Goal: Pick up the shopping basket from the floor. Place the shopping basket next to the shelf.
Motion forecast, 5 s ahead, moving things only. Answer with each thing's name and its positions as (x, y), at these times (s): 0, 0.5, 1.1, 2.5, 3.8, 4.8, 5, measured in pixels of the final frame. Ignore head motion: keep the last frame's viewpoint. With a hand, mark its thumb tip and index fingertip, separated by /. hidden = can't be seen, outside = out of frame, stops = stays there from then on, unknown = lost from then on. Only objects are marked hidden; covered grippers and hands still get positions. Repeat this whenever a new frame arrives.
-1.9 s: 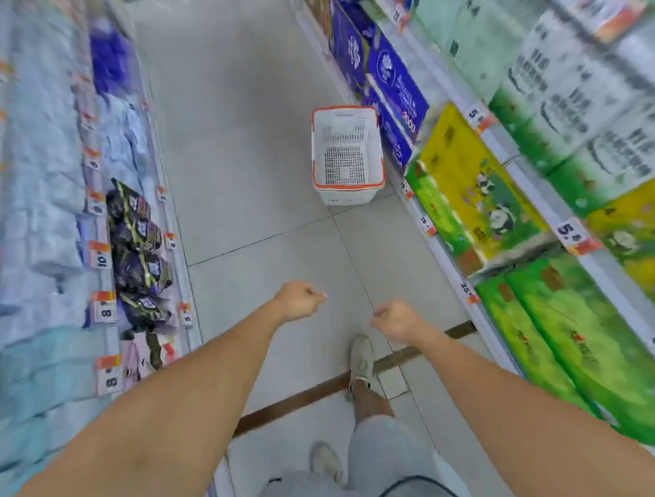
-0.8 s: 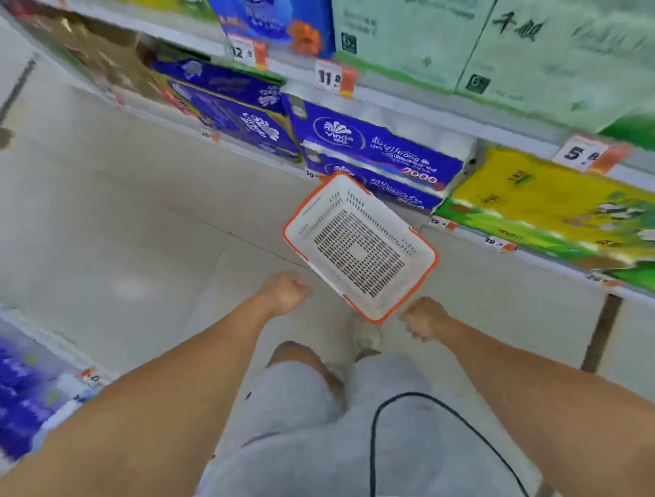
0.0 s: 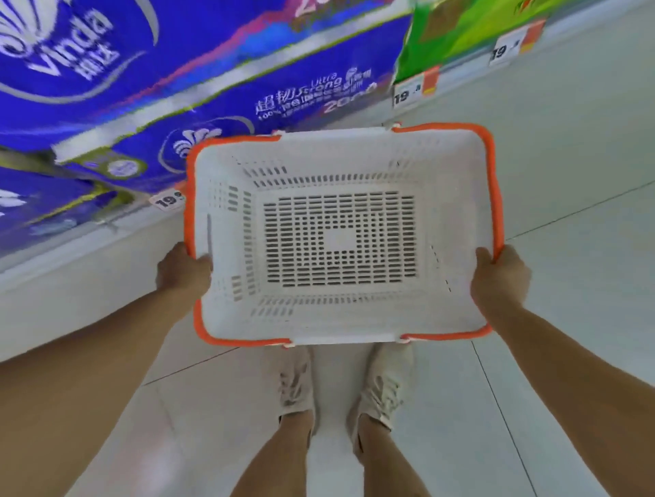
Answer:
white shopping basket with orange handles: (343, 236) (563, 304) outside outside outside outside outside
left hand: (210, 255)/(199, 258) (437, 159)/(413, 115) unknown
right hand: (486, 249)/(486, 262) outside unknown

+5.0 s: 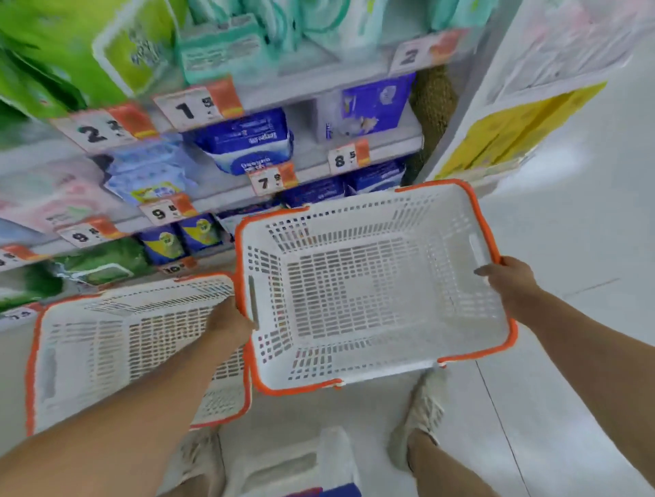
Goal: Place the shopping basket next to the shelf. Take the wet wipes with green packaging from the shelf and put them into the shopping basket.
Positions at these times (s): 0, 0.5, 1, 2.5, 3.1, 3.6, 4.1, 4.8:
white shopping basket with orange handles: (370, 287) (367, 277) (250, 339) stops
green wet wipes pack: outside outside outside outside (62, 282) hidden hidden hidden
left hand: (258, 325)/(253, 310) (278, 310)/(272, 309) (162, 142)/(162, 149) outside outside outside outside outside
right hand: (479, 272)/(488, 269) (445, 264)/(456, 257) (189, 128)/(170, 118) outside (5, 325)/(20, 297) outside outside outside

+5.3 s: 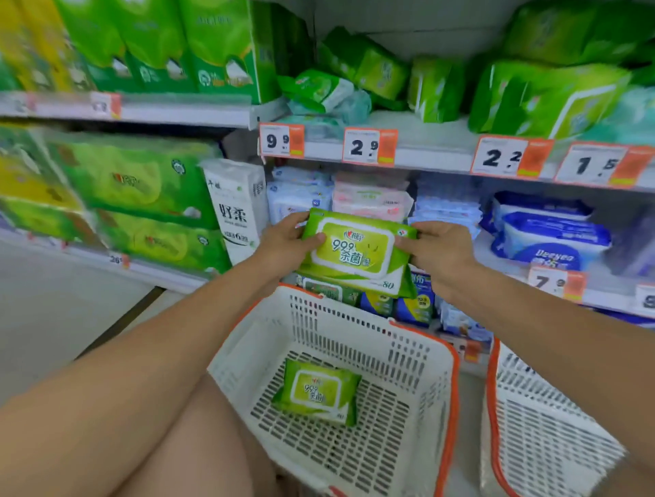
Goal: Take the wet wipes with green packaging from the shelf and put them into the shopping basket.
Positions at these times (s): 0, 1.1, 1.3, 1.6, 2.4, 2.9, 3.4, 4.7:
green wet wipes pack: (356, 252) hidden hidden hidden (393, 420) stops
green wet wipes pack: (548, 99) (544, 104) (533, 107) (491, 80) (333, 276) (296, 356) stops
green wet wipes pack: (573, 33) (573, 33) (573, 33) (573, 33) (573, 33) (573, 33) (573, 33) (554, 20)
left hand: (324, 236)/(318, 218) (589, 114)/(518, 90) (573, 102)/(518, 77) (523, 33)/(473, 44) (294, 249)/(293, 256) (261, 276)/(253, 275) (314, 280)/(307, 294) (537, 64)/(527, 62)
right hand: (393, 244)/(405, 234) (599, 109)/(589, 100) (590, 112)/(587, 96) (552, 62)/(546, 79) (336, 254)/(336, 257) (299, 305)/(313, 305) (318, 264)/(320, 259) outside/(561, 22)

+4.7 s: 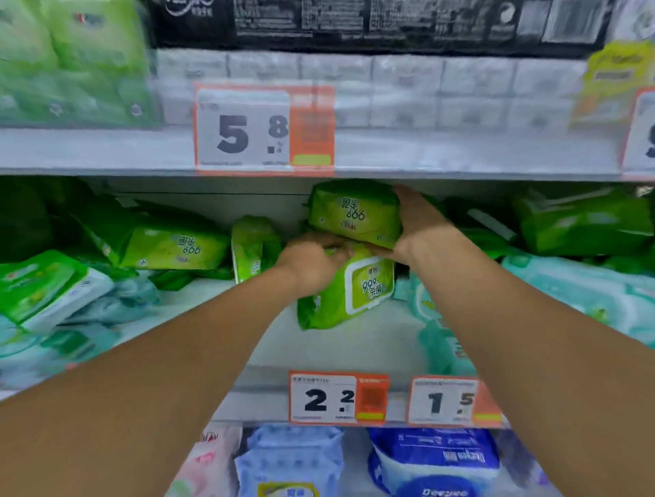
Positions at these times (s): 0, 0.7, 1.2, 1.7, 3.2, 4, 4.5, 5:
green wet wipes pack: (354, 212) (226, 366) outside hidden hidden hidden hidden hidden
green wet wipes pack: (346, 287) (346, 287) (346, 287) (346, 287) (303, 286) outside outside outside
left hand: (355, 248)/(348, 241) (86, 487)/(78, 340) outside outside (279, 290)/(265, 284) outside outside (146, 447)/(154, 426)
right hand: (383, 185)/(371, 202) (348, 296)/(273, 340) outside outside (326, 293)/(342, 272) outside outside (243, 453)/(240, 453)

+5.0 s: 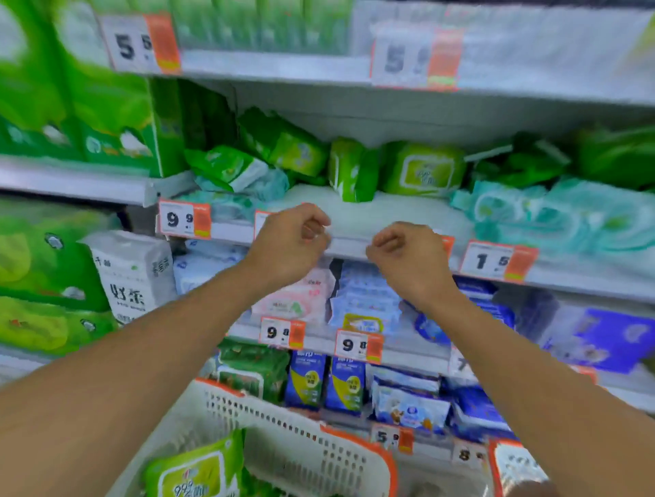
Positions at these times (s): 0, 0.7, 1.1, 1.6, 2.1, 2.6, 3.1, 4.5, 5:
green wet wipes pack: (354, 169) (345, 162) (373, 173) (308, 278) (227, 377) outside stops
green wet wipes pack: (423, 170) (423, 170) (423, 170) (423, 170) (423, 170) (423, 170) (423, 170) (382, 174) (362, 180)
left hand: (324, 242)/(326, 234) (336, 228)/(338, 211) (341, 220)/(337, 215) (274, 264)/(279, 260) (202, 364)/(205, 372) (177, 388)/(160, 409) (347, 220)/(340, 205) (383, 222)/(367, 201) (321, 123)/(327, 157)
right hand: (369, 257)/(369, 255) (318, 171)/(363, 148) (373, 160)/(400, 163) (334, 272)/(339, 249) (228, 366)/(237, 343) (192, 494)/(194, 479) (374, 215)/(381, 195) (379, 177)/(397, 170) (398, 168)/(393, 174)

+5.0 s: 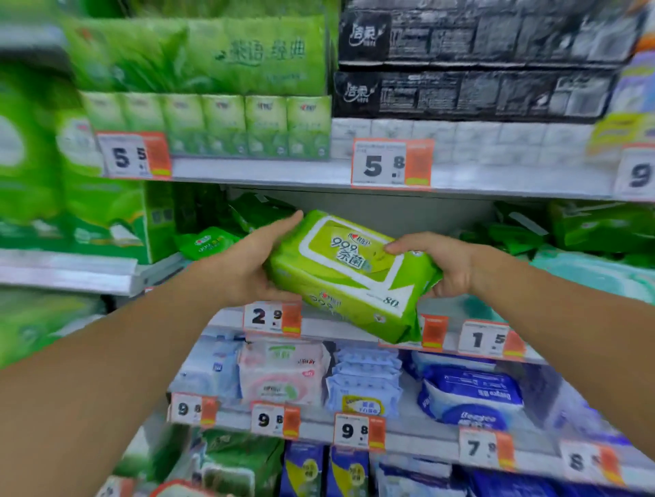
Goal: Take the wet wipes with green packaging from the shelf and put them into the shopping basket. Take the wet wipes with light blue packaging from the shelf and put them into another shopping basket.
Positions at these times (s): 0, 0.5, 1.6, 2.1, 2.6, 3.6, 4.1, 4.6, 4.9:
green wet wipes pack: (351, 275) outside hidden hidden hidden hidden hidden hidden hidden
small light blue wet wipes pack: hidden hidden (481, 275) (459, 272) (433, 273) (341, 275) (509, 383) outside hidden
small light blue wet wipes pack: hidden hidden hidden (479, 306) (482, 290) (416, 273) outside outside hidden
left hand: (308, 220)/(316, 246) outside/(238, 467) (414, 307)/(398, 309) (425, 319)/(402, 289) (434, 297)/(400, 261) (344, 273)/(333, 264) (498, 367)/(493, 357) outside (644, 341)/(604, 310)
right hand: (386, 262)/(381, 265) outside/(283, 437) (469, 308)/(499, 264) (466, 314)/(456, 263) (455, 265)/(460, 276) (415, 281)/(424, 248) outside/(631, 372) outside outside

